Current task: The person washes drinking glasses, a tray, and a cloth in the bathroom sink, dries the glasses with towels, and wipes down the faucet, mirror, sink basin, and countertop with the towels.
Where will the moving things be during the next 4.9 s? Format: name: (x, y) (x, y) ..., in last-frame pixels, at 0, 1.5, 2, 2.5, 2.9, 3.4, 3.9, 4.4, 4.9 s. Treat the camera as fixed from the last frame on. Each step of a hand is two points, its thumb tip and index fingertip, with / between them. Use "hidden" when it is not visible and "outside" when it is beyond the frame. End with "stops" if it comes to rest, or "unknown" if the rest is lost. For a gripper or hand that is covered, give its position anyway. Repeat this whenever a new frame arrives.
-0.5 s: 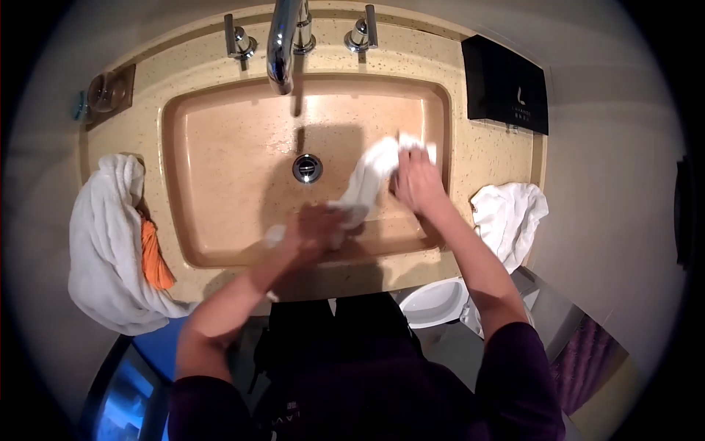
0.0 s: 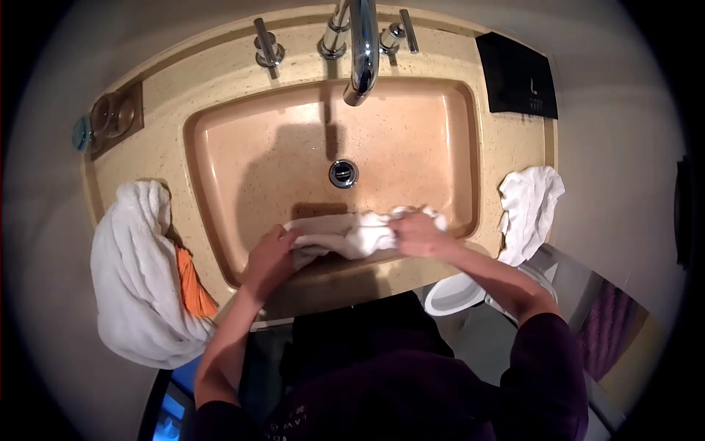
white wiping towel: (361, 234) (291, 236) (499, 255) (435, 323) (473, 274) (343, 312) (274, 327) (473, 278) (455, 312)
small white hand towel: (529, 209) (529, 209) (529, 209) (518, 226) (525, 208) (545, 196) stops
large white bath towel: (138, 281) (138, 281) (138, 281) (138, 281) (138, 281) (138, 281) (156, 282) (167, 380) (432, 298)
orange cloth: (194, 287) (194, 287) (194, 287) (194, 287) (194, 287) (194, 287) (194, 287) (194, 287) (192, 301)
left hand: (292, 252)/(300, 233) (282, 246)/(282, 229) (450, 322)/(453, 296) (520, 235)/(533, 213) (540, 207)/(541, 182) (191, 367)/(188, 359) (150, 318)/(123, 308) (147, 437)/(128, 416) outside
right hand: (398, 240)/(399, 236) (311, 264)/(311, 253) (477, 272)/(501, 250) (432, 324)/(444, 309) (461, 287)/(472, 273) (335, 326)/(342, 313) (287, 335)/(276, 327) (466, 282)/(483, 276) (428, 333)/(430, 317)

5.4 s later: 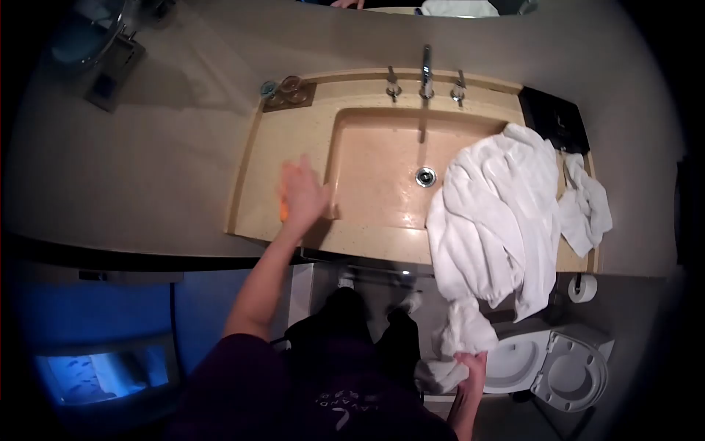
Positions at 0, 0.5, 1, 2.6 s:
white wiping towel: (460, 340) (320, 144) (287, 186) (418, 286)
orange cloth: (283, 206) (248, 203) (231, 208) (274, 204)
left hand: (324, 189)/(303, 156) (249, 208)/(242, 194) (229, 213)/(227, 200) (318, 247)/(321, 238)
right hand: (459, 356)/(471, 331) (317, 142)/(323, 128) (290, 183)/(290, 164) (422, 297)/(427, 279)

